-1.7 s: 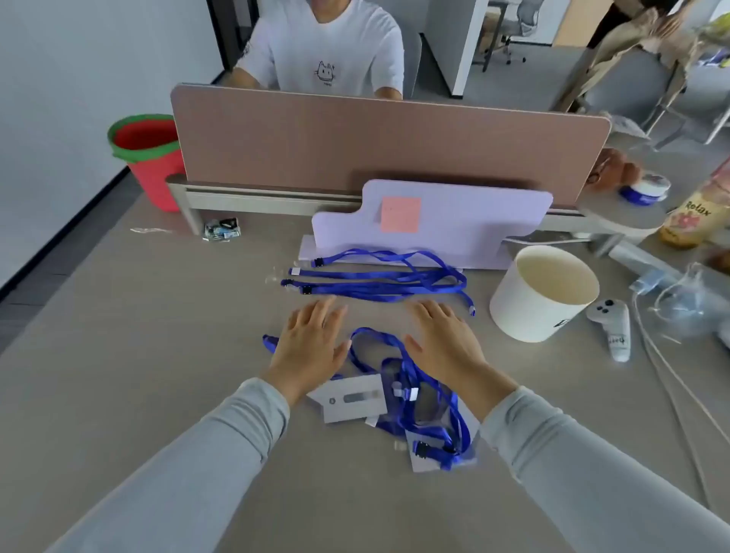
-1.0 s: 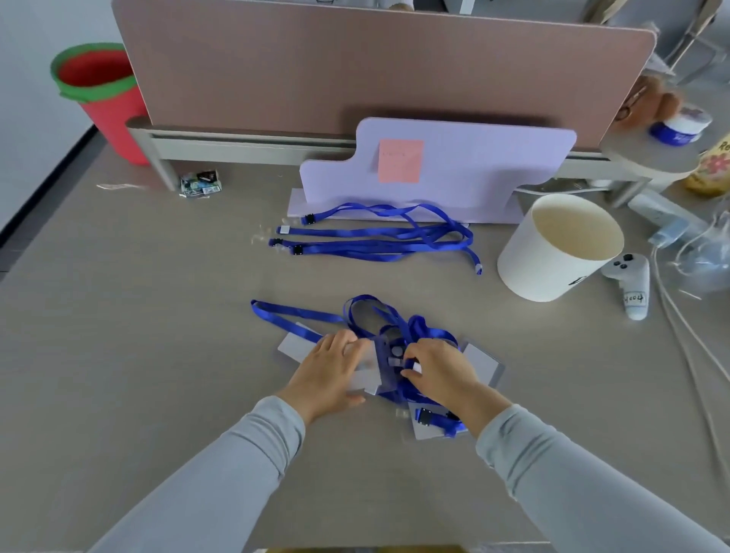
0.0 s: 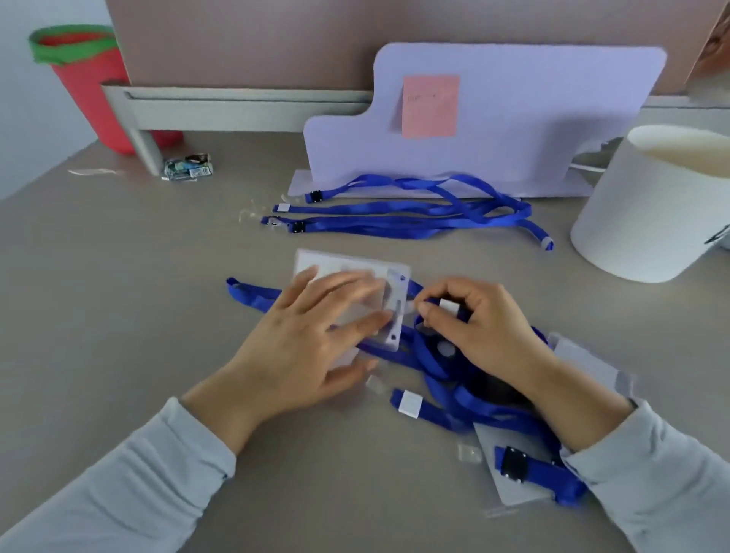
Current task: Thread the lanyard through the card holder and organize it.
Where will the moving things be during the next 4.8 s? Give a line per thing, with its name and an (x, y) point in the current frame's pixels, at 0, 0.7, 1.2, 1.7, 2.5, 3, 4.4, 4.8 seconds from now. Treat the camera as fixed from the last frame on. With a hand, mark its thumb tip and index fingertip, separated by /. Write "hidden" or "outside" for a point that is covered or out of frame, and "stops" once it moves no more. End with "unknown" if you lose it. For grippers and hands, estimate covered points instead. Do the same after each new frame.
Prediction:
clear card holder with printed card: (351, 299) (321, 298) (334, 296) (360, 286) (349, 297) (346, 317) outside (682, 417)
blue lanyard: (451, 348) (443, 343) (443, 352) (451, 351) (440, 364) (442, 356) outside outside
left hand: (374, 348)/(382, 310) (376, 331)/(384, 326) (388, 338)/(388, 324) (390, 336)/(393, 333) (365, 312)/(386, 324) (378, 313)/(357, 270) outside outside
right hand: (417, 304)/(414, 309) (398, 331)/(383, 328) (395, 333)/(379, 328) (396, 334)/(382, 329) (398, 323)/(380, 325) (411, 310)/(403, 328) outside outside

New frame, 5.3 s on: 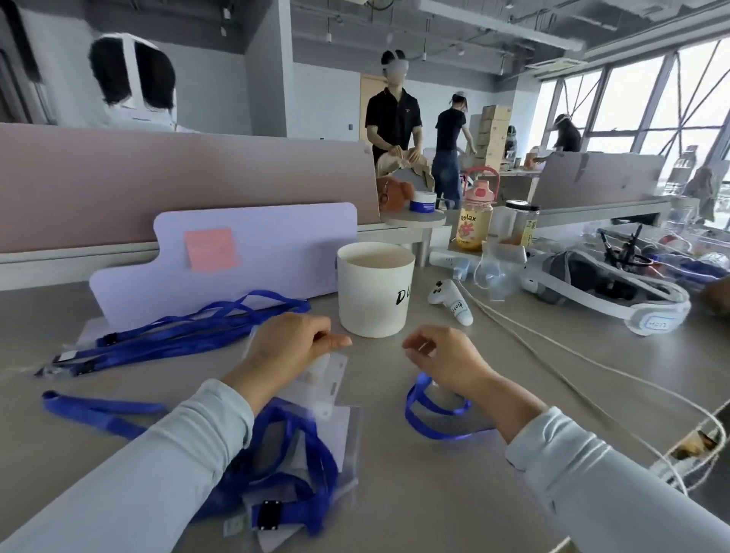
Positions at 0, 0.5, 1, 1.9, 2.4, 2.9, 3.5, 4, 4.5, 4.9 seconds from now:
clear card holder with printed card: (306, 376) outside outside outside outside outside outside outside outside outside
blue lanyard: (182, 342) (182, 342) (182, 342) (189, 329) (201, 334) stops
left hand: (350, 334)/(320, 346) (36, 345)/outside outside (1, 387)/outside (29, 395)/outside (22, 398)/outside (24, 405)/outside (31, 380)/(39, 378) (17, 381)/(32, 384) (15, 387)/(24, 392)
right hand: (408, 350)/(403, 351) (174, 355)/(169, 360) (45, 363)/(46, 366) (45, 334)/(39, 338) (46, 370)/(57, 378) (37, 379)/(47, 391) (38, 393)/(25, 391) (35, 389)/(28, 391) (37, 389)/(26, 390) (39, 393)/(32, 395)

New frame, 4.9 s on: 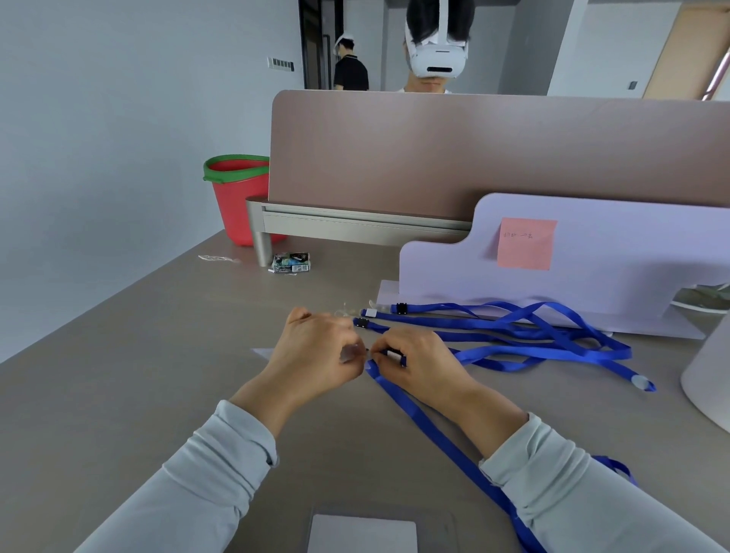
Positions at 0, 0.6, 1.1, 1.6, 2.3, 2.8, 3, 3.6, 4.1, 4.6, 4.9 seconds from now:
clear card holder with printed card: (308, 357) (308, 367) (328, 389) (529, 435) outside outside outside (725, 459) (700, 438) outside (713, 445)
blue lanyard: (519, 355) (509, 352) (523, 341) (574, 346) (597, 384) (592, 383) (581, 368) (594, 365) (594, 350) (608, 361) (580, 378)
left hand: (363, 346)/(364, 351) (345, 335)/(345, 339) (383, 342)/(379, 346) (592, 372)/(586, 389) outside outside outside outside/(720, 351) (699, 341)/(682, 341) (726, 354)/outside outside
right hand: (373, 356)/(367, 355) (382, 350)/(399, 351) (425, 329)/(424, 325) (604, 388)/(600, 364) outside outside outside outside outside outside outside

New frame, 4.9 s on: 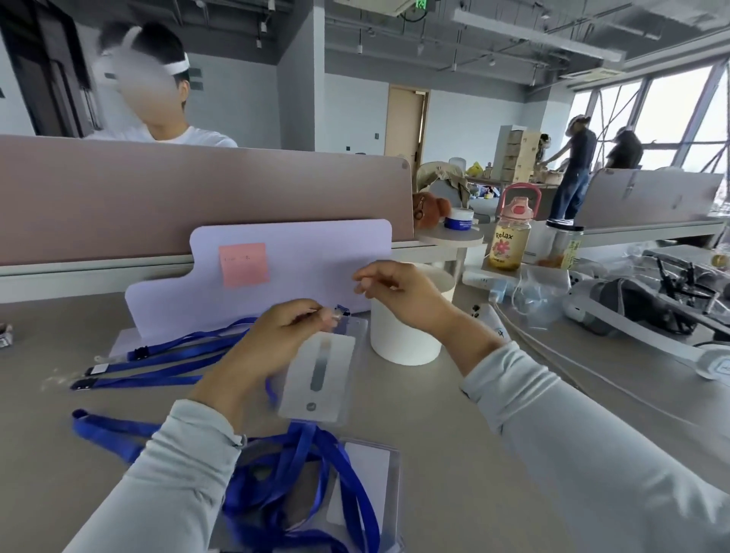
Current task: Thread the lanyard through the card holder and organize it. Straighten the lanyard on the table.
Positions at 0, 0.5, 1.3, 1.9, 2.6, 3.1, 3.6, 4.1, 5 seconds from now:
clear card holder with printed card: (321, 372) (24, 429) hidden hidden hidden hidden hidden hidden hidden
blue lanyard: (279, 359) (205, 382) outside outside outside outside outside outside outside
left hand: (330, 307)/(338, 322) (111, 314)/(117, 325) unknown
right hand: (367, 283)/(356, 282) (195, 344)/(185, 344) outside outside outside outside outside outside outside

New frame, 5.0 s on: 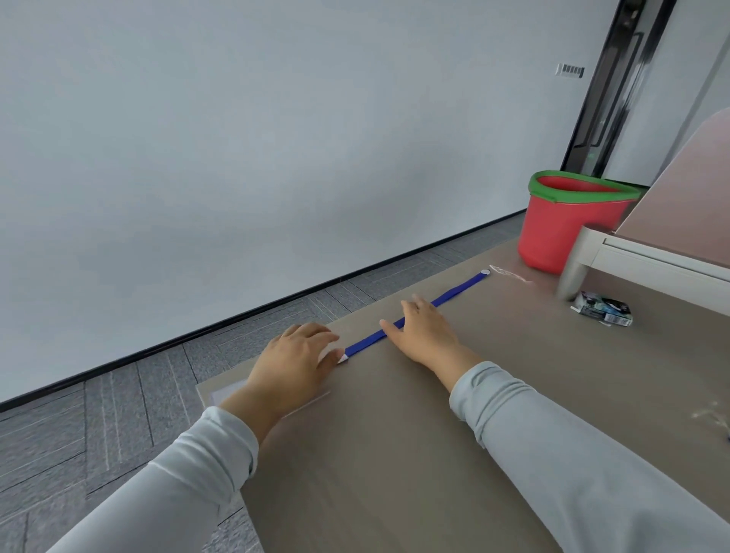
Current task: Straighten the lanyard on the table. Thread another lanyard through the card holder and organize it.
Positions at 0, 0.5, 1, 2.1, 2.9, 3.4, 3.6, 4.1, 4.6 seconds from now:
blue lanyard: (413, 317) (401, 324) (400, 320) (426, 298) (581, 359) stops
left hand: (341, 347)/(341, 332) (291, 388)/(295, 363) (289, 390)/(290, 363) (381, 334)/(394, 324) (406, 336)/(413, 320) (705, 496)/(688, 487) outside outside outside
right hand: (382, 321)/(406, 297) (352, 337)/(390, 307) (350, 336)/(387, 305) (419, 312)/(431, 294) (460, 308)/(461, 298) outside outside unknown

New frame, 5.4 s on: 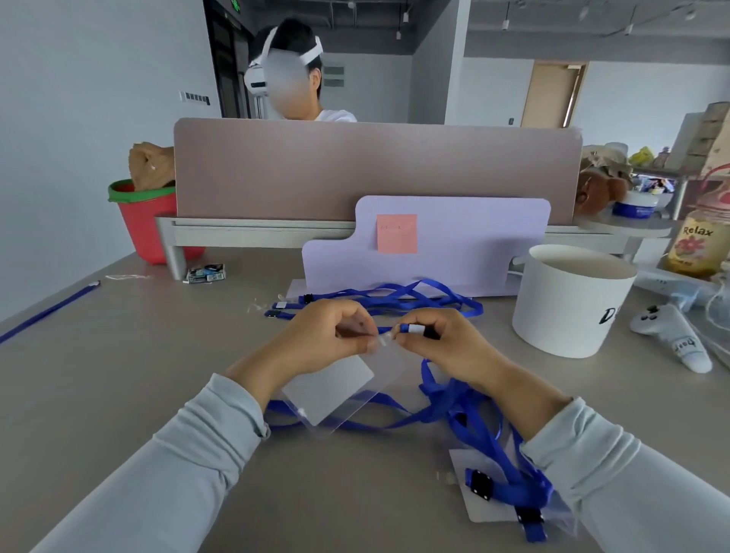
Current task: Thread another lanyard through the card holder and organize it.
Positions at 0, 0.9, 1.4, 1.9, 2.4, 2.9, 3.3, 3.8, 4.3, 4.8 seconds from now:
clear card holder with blank white card: (339, 384) (357, 313) (382, 307) (378, 332) (387, 333) (363, 361) (344, 334) (341, 338) (332, 349) (351, 400)
blue lanyard: (451, 393) (439, 382) (437, 387) (436, 390) (435, 391) (436, 394) (437, 395) (438, 387) (438, 385) (462, 375)
left hand: (380, 345)/(379, 334) (389, 296)/(370, 283) (380, 304)/(387, 293) (385, 306)/(387, 307) (375, 298)/(383, 305) (364, 304)/(379, 301) (363, 295)/(358, 305) (372, 294)/(361, 308) (360, 279)/(337, 315) (438, 391)/(437, 355)
right hand: (393, 335)/(385, 340) (400, 301)/(392, 302) (399, 307)/(386, 299) (397, 307)/(385, 300) (403, 305)/(389, 303) (397, 310)/(384, 313) (392, 308)/(386, 312) (398, 317)/(411, 332) (410, 318)/(424, 330) (450, 241)/(443, 258)

